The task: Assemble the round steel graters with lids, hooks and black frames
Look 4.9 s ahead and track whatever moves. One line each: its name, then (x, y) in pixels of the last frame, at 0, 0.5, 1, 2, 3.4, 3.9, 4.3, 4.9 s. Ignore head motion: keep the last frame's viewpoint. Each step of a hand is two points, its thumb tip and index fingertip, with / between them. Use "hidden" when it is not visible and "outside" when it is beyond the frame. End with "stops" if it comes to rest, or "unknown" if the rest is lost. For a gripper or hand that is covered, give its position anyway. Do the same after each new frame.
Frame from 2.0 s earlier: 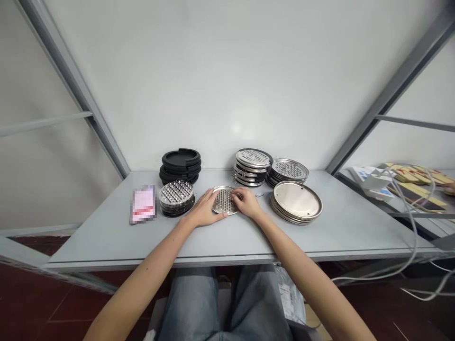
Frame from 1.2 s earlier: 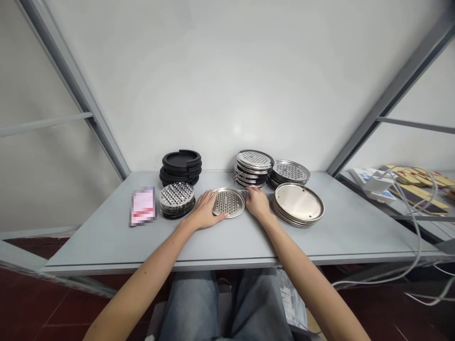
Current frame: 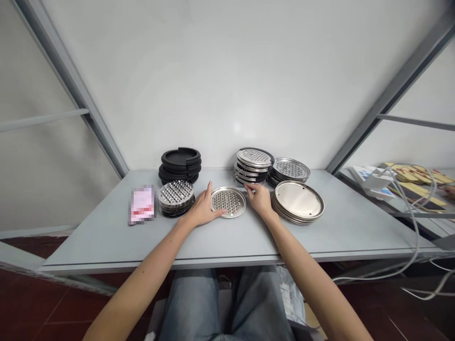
left hand: (226, 211)/(211, 182) (225, 213)/(220, 191) stops
right hand: (247, 187)/(244, 187) (239, 186)/(237, 185) (241, 187)/(239, 188) (240, 194)/(237, 193) (240, 192)/(238, 193) (241, 192)/(239, 193) (240, 191)/(238, 192) (243, 189)/(240, 189)

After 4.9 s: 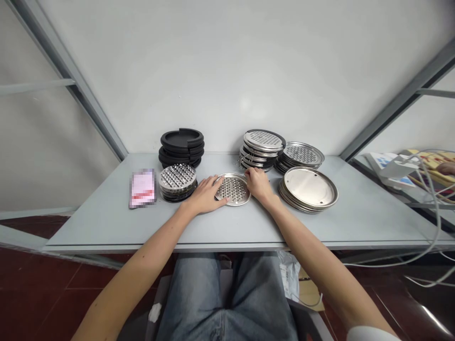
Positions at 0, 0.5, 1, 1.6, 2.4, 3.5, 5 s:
spiked perforated steel disc: (232, 189) (233, 189) (232, 190) (233, 190) (234, 190) (236, 193) (237, 177)
left hand: (229, 200)/(225, 176) (228, 200)/(224, 176) (227, 200)/(224, 175) (228, 201)/(227, 176) (231, 206)/(228, 178) (231, 208)/(230, 177) (234, 196)/(225, 165)
right hand: (248, 175)/(245, 174) (244, 179)/(241, 179) (246, 177)/(243, 179) (256, 175)/(254, 175) (242, 179)/(240, 181) (243, 179)/(242, 181) (250, 166)/(249, 162)

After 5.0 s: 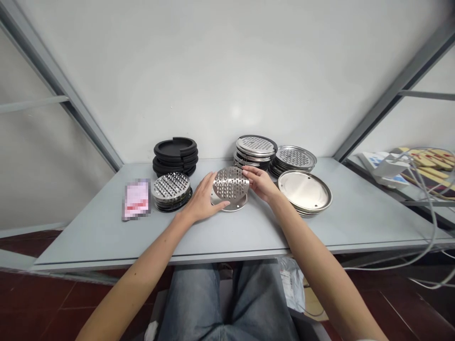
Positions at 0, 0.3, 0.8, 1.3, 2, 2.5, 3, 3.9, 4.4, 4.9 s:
spiked perforated steel disc: (231, 184) (230, 180) (211, 174) (173, 181) (174, 182) (170, 185) stops
round shiny steel tray: (230, 201) (230, 201) (230, 201) (230, 201) (229, 196) (229, 195) (227, 190) (288, 179) (305, 186) (302, 188)
left hand: (229, 203)/(219, 173) (241, 199)/(225, 161) (222, 194)/(207, 154) (187, 189)/(169, 166) (188, 187)/(172, 164) (231, 215)/(227, 183) (230, 212)/(223, 177) (221, 203)/(219, 177) (220, 202)/(223, 187) (220, 200)/(223, 188)
right hand: (243, 172)/(242, 168) (241, 175)/(241, 170) (244, 170)/(241, 168) (240, 172)/(237, 174) (244, 166)/(239, 173) (241, 181)/(238, 178) (240, 177)/(239, 171) (315, 173)/(316, 169) (334, 186)/(331, 181) (316, 176)/(318, 169)

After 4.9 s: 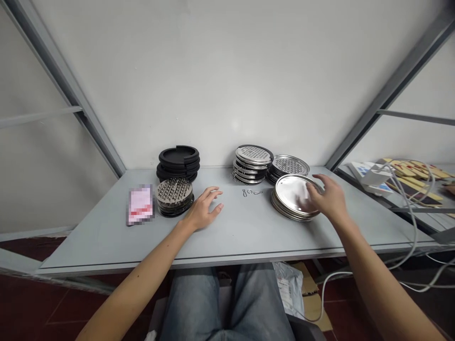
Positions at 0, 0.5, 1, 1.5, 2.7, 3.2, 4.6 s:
round steel grater with perforated lid: (253, 153) (253, 153) (253, 153) (253, 153) (252, 151) (246, 150) (226, 194)
round black frame: (269, 152) (269, 152) (269, 152) (269, 152) (260, 154) (257, 150) (237, 189)
left hand: (221, 205)/(223, 194) (221, 204)/(223, 194) (218, 203)/(221, 197) (218, 205)/(219, 193) (217, 202)/(221, 204) (217, 198)/(215, 185) (219, 201)/(223, 191)
right hand: (309, 184)/(311, 177) (295, 188)/(300, 182) (249, 190)/(244, 187) (230, 191)/(224, 193) (259, 159)/(255, 151) (261, 161)/(255, 152) (242, 194)/(238, 184)

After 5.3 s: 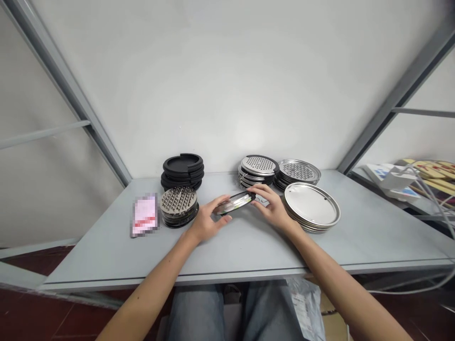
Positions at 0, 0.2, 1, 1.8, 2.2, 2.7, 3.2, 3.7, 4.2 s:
round steel grater with perforated lid: (233, 203) (233, 201) (224, 194) (226, 193) (227, 202) (225, 206) stops
round black frame: (244, 196) (244, 195) (251, 197) (272, 183) (264, 186) (257, 189) (235, 203) (234, 203) (240, 200)
small metal hook: hidden hidden (236, 201) (257, 185) (244, 187) (236, 188) (217, 215) (213, 214) (208, 212)
left hand: (230, 216)/(230, 197) (229, 214)/(234, 201) (205, 194)/(210, 189) (214, 206)/(213, 194) (227, 215)/(235, 207) (230, 221)/(234, 212) (227, 212)/(228, 210) (225, 212)/(231, 210) (221, 206)/(222, 200)
right hand: (252, 201)/(247, 190) (253, 202)/(246, 192) (268, 188)/(264, 178) (294, 178)/(292, 168) (285, 182)/(286, 171) (271, 188)/(273, 177) (238, 216)/(233, 201) (239, 221)/(235, 206) (255, 202)/(252, 191)

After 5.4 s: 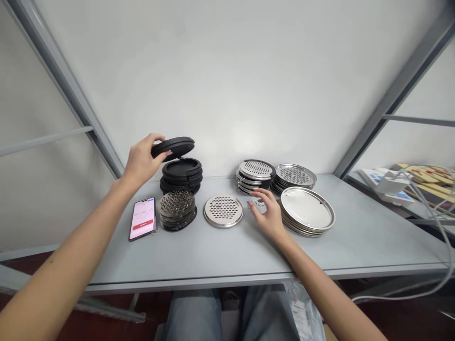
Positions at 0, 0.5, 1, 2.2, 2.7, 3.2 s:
round black frame: (173, 148) (174, 165) (166, 167) (177, 167) stops
left hand: (170, 152)/(166, 141) (166, 169)/(162, 161) (154, 170)/(160, 164) (160, 165)/(160, 158) (166, 161)/(161, 157) (165, 163)/(163, 157)
right hand: (251, 203)/(250, 195) (252, 203)/(250, 196) (251, 204)/(248, 200) (196, 163)/(200, 163) (192, 166)/(196, 162) (193, 165)/(199, 163)

